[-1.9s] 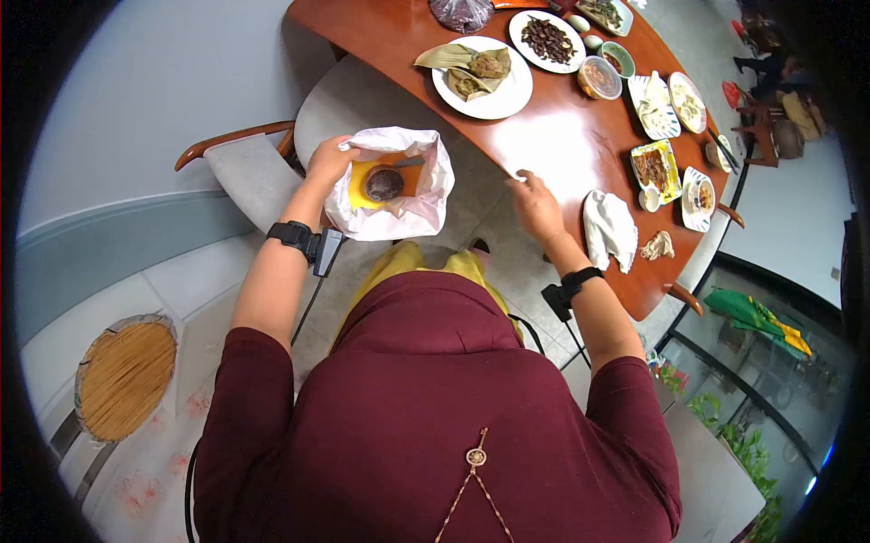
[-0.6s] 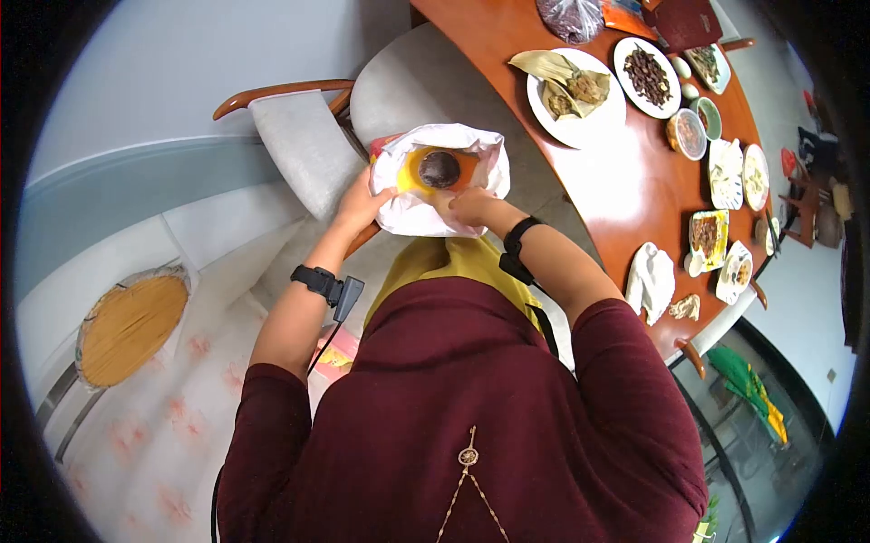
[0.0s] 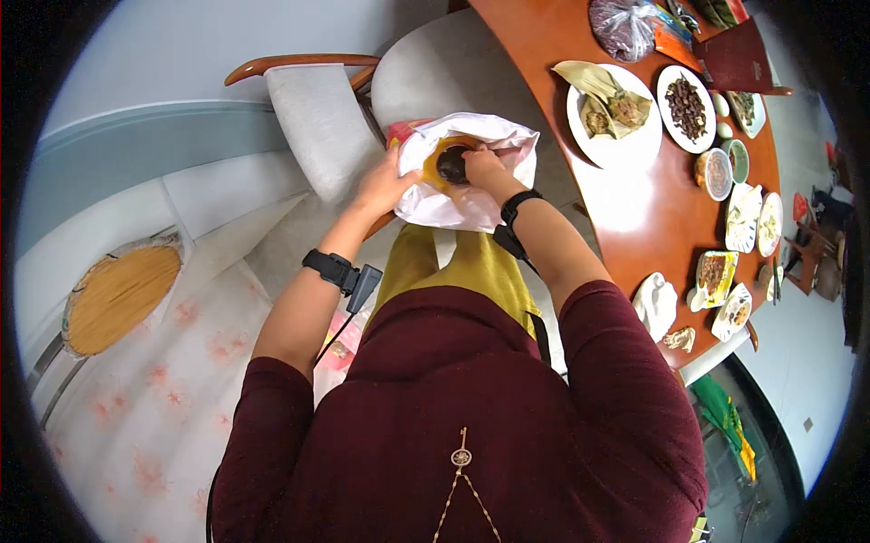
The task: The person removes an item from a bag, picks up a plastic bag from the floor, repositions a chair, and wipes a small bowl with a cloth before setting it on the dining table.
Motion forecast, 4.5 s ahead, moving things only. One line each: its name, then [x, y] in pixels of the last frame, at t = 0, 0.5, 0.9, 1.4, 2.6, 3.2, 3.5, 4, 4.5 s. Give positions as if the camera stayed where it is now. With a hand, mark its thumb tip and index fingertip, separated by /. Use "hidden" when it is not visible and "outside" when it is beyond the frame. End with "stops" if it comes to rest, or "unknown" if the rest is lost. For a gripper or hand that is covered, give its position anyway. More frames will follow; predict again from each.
small dark brown bowl: [454, 164] [454, 164] [463, 163] [459, 175] [636, 230] [645, 227] stops
left hand: [415, 175]/[397, 147] [413, 179]/[396, 150] [410, 174]/[401, 149] [414, 167]/[404, 146] [426, 170]/[424, 145] [420, 168]/[414, 143] [424, 164]/[417, 149] [424, 160]/[416, 146] [425, 166]/[414, 139]
right hand: [471, 166]/[465, 157] [468, 164]/[473, 160] [471, 181]/[479, 174] [468, 190]/[482, 185] [619, 256]/[628, 256] [501, 219]/[492, 202] [486, 232]/[477, 217] [483, 227]/[481, 223] [486, 227]/[482, 226]

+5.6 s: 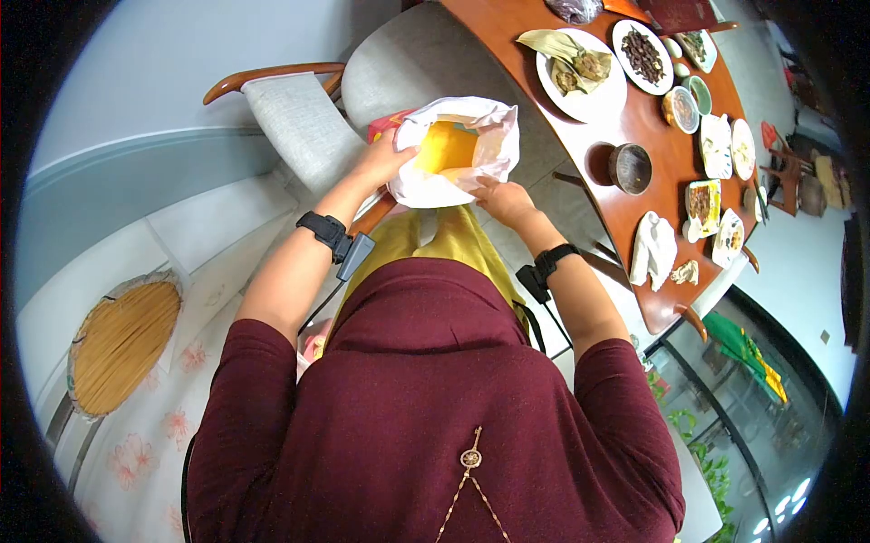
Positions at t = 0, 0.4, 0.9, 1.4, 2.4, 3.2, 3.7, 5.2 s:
right hand: [483, 202]/[474, 196] [478, 206]/[472, 199] [477, 208]/[472, 199] [477, 209]/[473, 198] [488, 165]/[495, 171] [496, 165]/[500, 168] [496, 164]/[500, 168] [494, 163]/[496, 175]

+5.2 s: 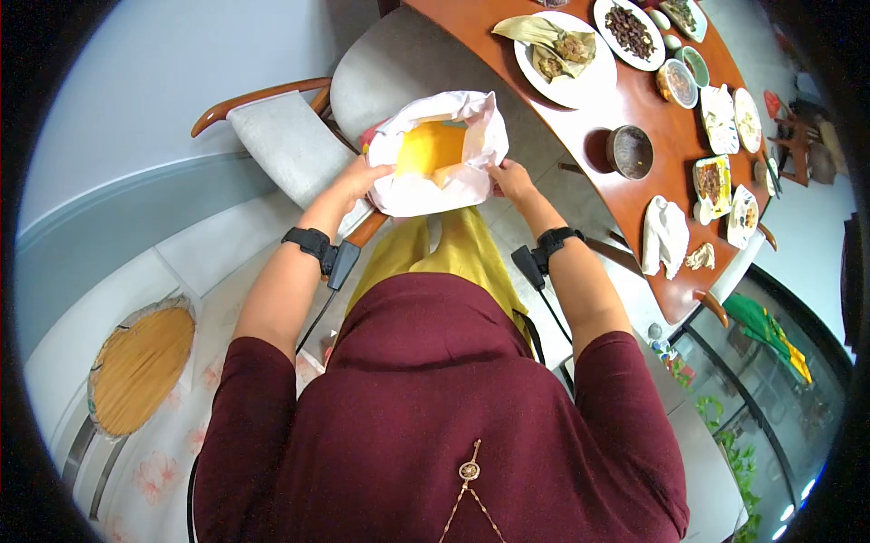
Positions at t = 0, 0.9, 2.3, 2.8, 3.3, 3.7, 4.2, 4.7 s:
left hand: [397, 166]/[393, 155] [399, 167]/[393, 162] [392, 159]/[387, 154] [395, 161]/[390, 155] [395, 162]/[388, 153] [395, 164]/[388, 157] [391, 161]/[387, 153] [379, 146]/[376, 145]

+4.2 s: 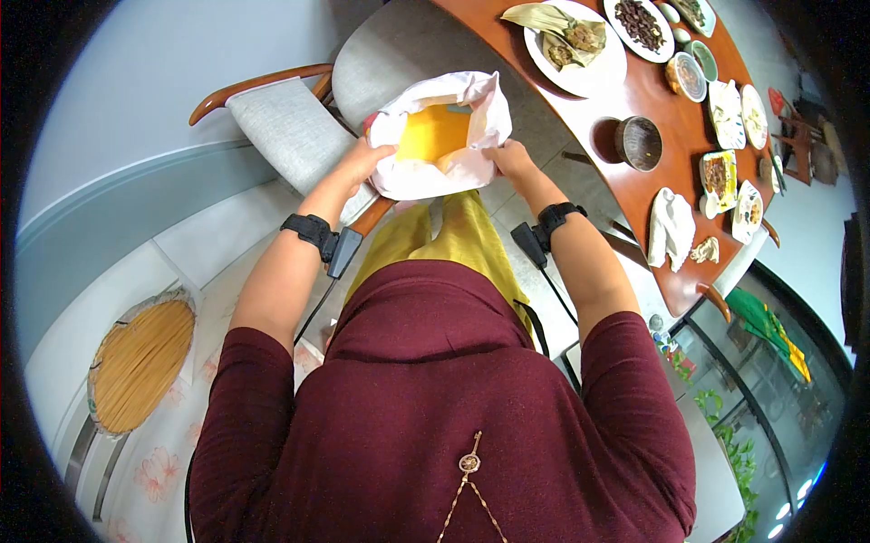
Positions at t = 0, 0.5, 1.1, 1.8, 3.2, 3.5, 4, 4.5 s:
left hand: [396, 148]/[391, 139] [383, 131]/[380, 131] [397, 138]/[388, 135] [400, 144]/[393, 138] [394, 138]/[383, 133] stops

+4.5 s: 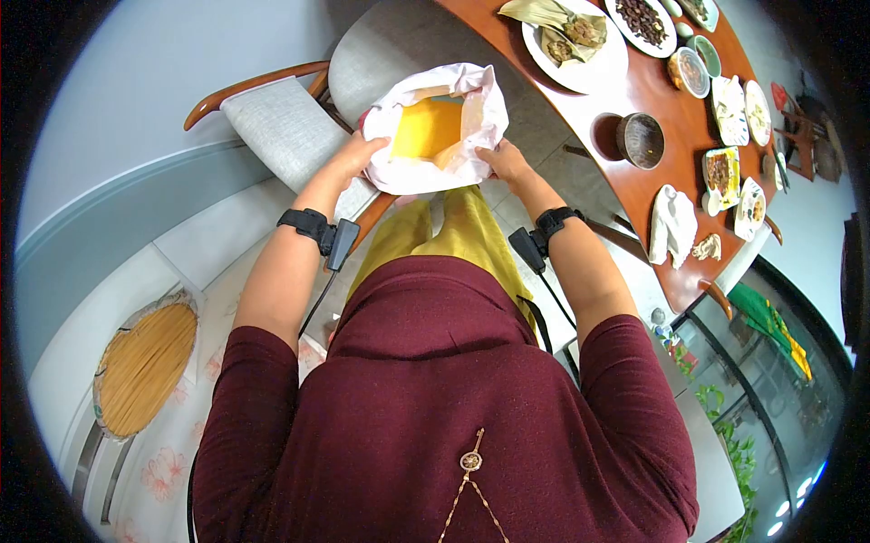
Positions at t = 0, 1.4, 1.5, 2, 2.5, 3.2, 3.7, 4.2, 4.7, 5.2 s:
white and red sack of yellow grain: [434, 129] [446, 126] [440, 122] [409, 120] [408, 121] [437, 121] [419, 118] stops
left hand: [389, 139]/[380, 134] [437, 135]/[413, 118] [423, 118]/[403, 104] [363, 122]/[348, 114] [363, 118]/[349, 116] [405, 113]/[389, 104] [376, 113]/[363, 107] [374, 117]/[361, 113] [378, 95]/[360, 91] [380, 99]/[356, 95]
right hand: [475, 149]/[480, 146] [480, 154]/[479, 159] [475, 151]/[475, 155] [445, 156]/[454, 162] [446, 156]/[453, 161] [470, 159]/[475, 164] [453, 153]/[460, 159] [454, 156]/[461, 162] [464, 151]/[470, 158] [461, 151]/[465, 156]

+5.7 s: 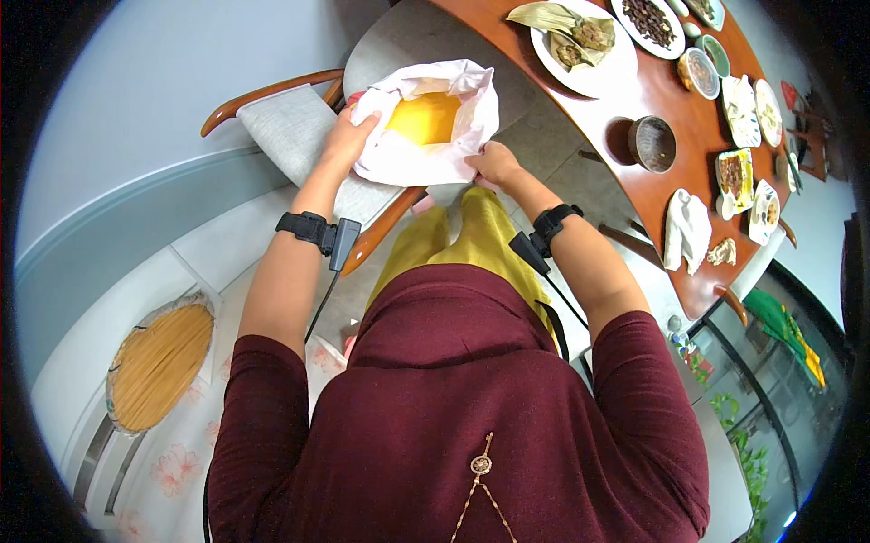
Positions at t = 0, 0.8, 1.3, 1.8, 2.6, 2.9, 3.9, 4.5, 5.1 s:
white and red sack of yellow grain: [426, 124] [419, 124] [413, 123] [396, 121] [394, 124] [393, 125] [411, 123] [483, 165] [565, 276]
left hand: [378, 114]/[362, 111] [371, 121]/[358, 122] [366, 133]/[343, 118] [341, 152]/[321, 131] [327, 160]/[322, 137] [323, 157]/[322, 137] [324, 155]/[320, 137] [330, 154]/[325, 138] [431, 196]/[421, 176]
right hand: [467, 158]/[474, 164] [460, 161]/[471, 165] [449, 153]/[463, 171] [441, 157]/[445, 166] [446, 149]/[452, 162] [443, 153]/[448, 167] [453, 145]/[456, 162] [518, 206]/[512, 219] [581, 314]/[568, 312]

